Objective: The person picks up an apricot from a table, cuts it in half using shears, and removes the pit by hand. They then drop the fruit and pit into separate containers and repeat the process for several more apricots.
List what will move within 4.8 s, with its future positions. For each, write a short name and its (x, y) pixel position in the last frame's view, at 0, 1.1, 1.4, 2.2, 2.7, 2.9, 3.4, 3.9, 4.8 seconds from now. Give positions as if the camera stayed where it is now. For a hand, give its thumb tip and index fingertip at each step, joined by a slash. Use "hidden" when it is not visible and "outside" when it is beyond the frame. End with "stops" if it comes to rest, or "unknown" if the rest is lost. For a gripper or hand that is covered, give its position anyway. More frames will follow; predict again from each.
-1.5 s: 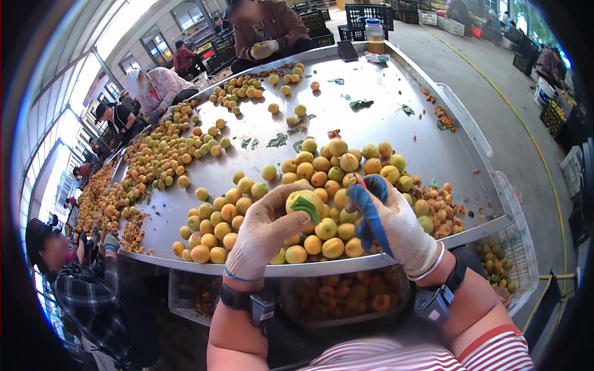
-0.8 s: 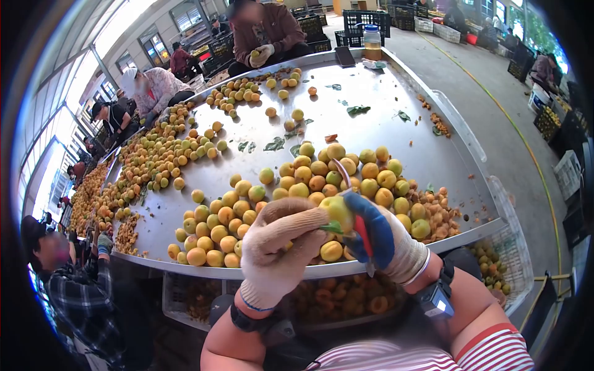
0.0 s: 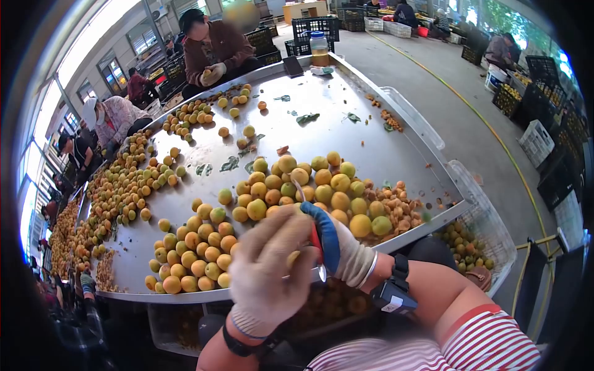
red-handled curved knife: (312, 227) (295, 238) (297, 244) (296, 249) (281, 263) (279, 267) (287, 265) (281, 263) (308, 223)
large yellow-green apricot: (299, 218) (264, 249) (266, 253) (245, 236) (229, 242) (223, 238) (240, 238) (229, 231) (278, 248)
left hand: (305, 249)/(302, 219) (276, 268)/(255, 221) (278, 267)/(256, 226) (257, 258)/(231, 200) (254, 265)/(220, 212) (209, 258)/(230, 213) (252, 263)/(233, 206) (220, 245)/(235, 207) (276, 255)/(269, 228)
right hand: (304, 217)/(289, 211) (297, 249)/(294, 257) (295, 257)/(288, 248) (298, 251)/(290, 253) (287, 275)/(281, 257) (280, 276)/(277, 259) (285, 273)/(283, 257) (283, 273)/(281, 256) (279, 242)/(285, 224)

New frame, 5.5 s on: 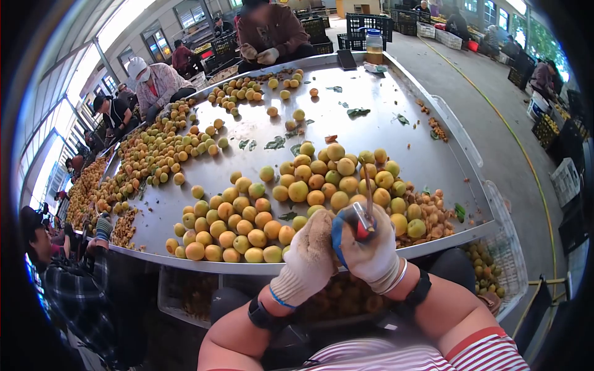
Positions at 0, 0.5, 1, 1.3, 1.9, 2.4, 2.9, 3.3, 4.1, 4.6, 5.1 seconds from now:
red-handled curved knife: (365, 221) (396, 178) (356, 251) (367, 240) (466, 201) (443, 212) (429, 195) (416, 181) (400, 213) (430, 175) (404, 175)
large yellow-green apricot: (334, 243) (332, 235) (313, 223) (316, 220) (369, 275) (364, 279) (353, 258) (356, 249) (330, 228) (316, 217) hidden
left hand: (337, 239)/(335, 222) (315, 204)/(349, 232) (309, 227)/(320, 194) (315, 221)/(316, 199) (384, 293)/(381, 249) (382, 294)/(376, 254) (368, 264)/(360, 234) (363, 255)/(364, 231) (362, 260)/(362, 225) (335, 220)/(315, 206) (367, 288)/(365, 274)
right hand: (343, 225)/(344, 216) (359, 220)/(357, 204) (336, 278)/(333, 267) (350, 246)/(346, 248) (449, 191)/(421, 238) (416, 202)/(399, 252) (400, 187)/(390, 227) (397, 172)/(398, 208) (370, 199)/(360, 209) (392, 185)/(394, 160) (384, 166)/(377, 183)

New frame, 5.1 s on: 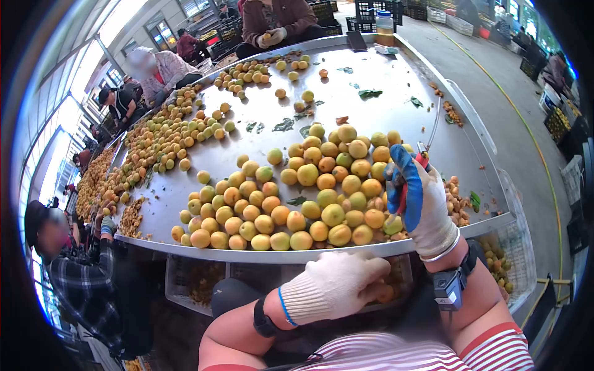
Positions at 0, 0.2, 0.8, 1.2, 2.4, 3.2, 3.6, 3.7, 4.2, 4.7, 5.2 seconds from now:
red-handled curved knife: (422, 158) (402, 164) (364, 174) (363, 187) (344, 203) (342, 229) (341, 224) (341, 224) (343, 226) (330, 223) (323, 231)
green-orange apricot: (296, 221) (298, 217) (305, 202) (321, 206) (322, 210) (302, 196) (317, 195) (314, 196) (315, 199) (301, 190) (250, 169)
left hand: (379, 281)/(377, 265) (325, 232)/(322, 214) (304, 197)/(302, 184) (322, 221)/(334, 181) (340, 222)/(325, 185) (285, 213)/(313, 158) (301, 195)/(329, 167) (311, 205)/(323, 163) (306, 198)/(324, 169) (287, 186)/(313, 173) (219, 170)/(261, 156)
right hand: (401, 148)/(393, 166) (381, 162)/(380, 173) (359, 182)/(356, 184) (366, 196)/(351, 203) (347, 208)/(339, 230) (343, 243)/(340, 221) (338, 235)/(340, 220) (336, 237)/(341, 220) (336, 237)/(340, 212) (331, 236)/(336, 220) (325, 240)/(330, 230)

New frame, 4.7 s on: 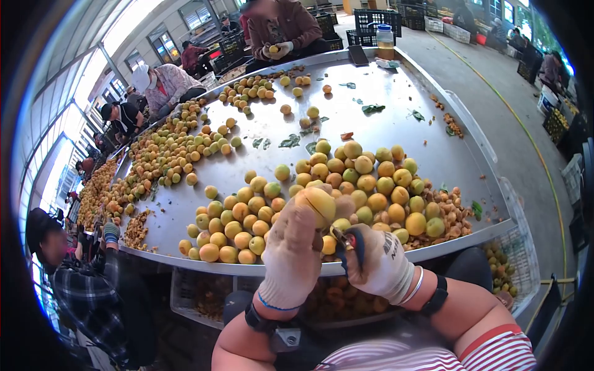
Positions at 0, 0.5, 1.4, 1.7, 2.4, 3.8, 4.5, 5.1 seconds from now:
red-handled curved knife: (342, 237) (335, 244) (369, 216) (359, 230) (357, 258) (487, 207) (431, 177) (441, 182)
green-orange apricot: (316, 207) (266, 188) hidden hidden (333, 216) (390, 255) (390, 240) (390, 230)
left hand: (304, 204)/(326, 190) (236, 188)/(276, 174) (351, 224)/(356, 224) (358, 232)/(356, 229) (320, 216)/(342, 192) (393, 262)/(396, 228) (390, 250)/(395, 225) (385, 238)/(386, 211)
right hand: (342, 249)/(347, 234) (336, 253)/(341, 243) (360, 226)/(366, 223) (351, 234)/(361, 224) (358, 286)/(350, 270) (450, 192)/(430, 235) (398, 198)/(387, 189) (425, 163)/(419, 176)

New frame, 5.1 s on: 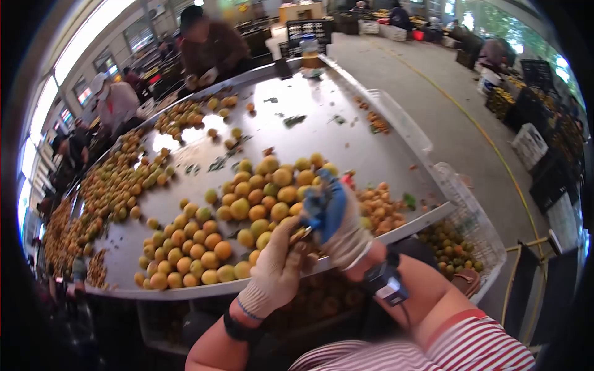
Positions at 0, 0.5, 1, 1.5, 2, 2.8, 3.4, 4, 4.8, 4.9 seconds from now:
red-handled curved knife: (346, 183) (266, 217) (290, 198) (283, 198) (266, 205) (262, 236) (258, 232) (261, 246) stops
orange apricot: (223, 249) (223, 249) (223, 249) (224, 248) (241, 234) (237, 243) (241, 238) (224, 234) stops
left hand: (296, 245)/(294, 220) (274, 240)/(264, 233) (313, 285)/(306, 273) (225, 254)/(217, 240) (225, 241)/(242, 208) (225, 239)/(242, 226) (246, 244)/(250, 227) (237, 252)/(225, 206) (230, 238)/(224, 201) (226, 240)/(222, 205)
right hand: (327, 167)/(321, 181) (259, 233)/(267, 223) (287, 212)/(296, 207) (282, 213)/(291, 202) (271, 216)/(264, 217) (265, 248)/(258, 250) (263, 231)/(262, 256) (268, 255)/(264, 250) (261, 262)/(256, 245) (261, 262)/(255, 244)

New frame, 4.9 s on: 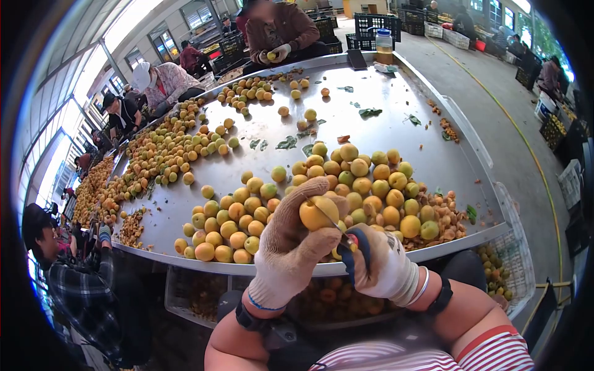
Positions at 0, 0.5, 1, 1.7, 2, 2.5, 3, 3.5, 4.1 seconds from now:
red-handled curved knife: (347, 238) (340, 237) (352, 214) (364, 226) (356, 254) (429, 226) (474, 211) (442, 197) (454, 171)
orange apricot: (318, 213) (312, 207) (306, 215) (315, 219) (319, 221) (352, 244) (392, 263) hidden hidden
left hand: (328, 223)/(323, 184) (308, 209)/(319, 186) (308, 222)/(305, 190) (346, 232)/(348, 235) (302, 198)/(335, 212) (347, 249)/(362, 218) (386, 272)/(398, 236) (373, 254)/(386, 227) (365, 226)/(362, 212)
right hand: (345, 251)/(344, 231) (343, 247)/(343, 233) (346, 229)/(342, 225) (344, 235)/(356, 224) (341, 280)/(342, 253) (390, 244)/(392, 236) (440, 196)/(417, 235) (399, 208)/(392, 208) (429, 163)/(425, 186)

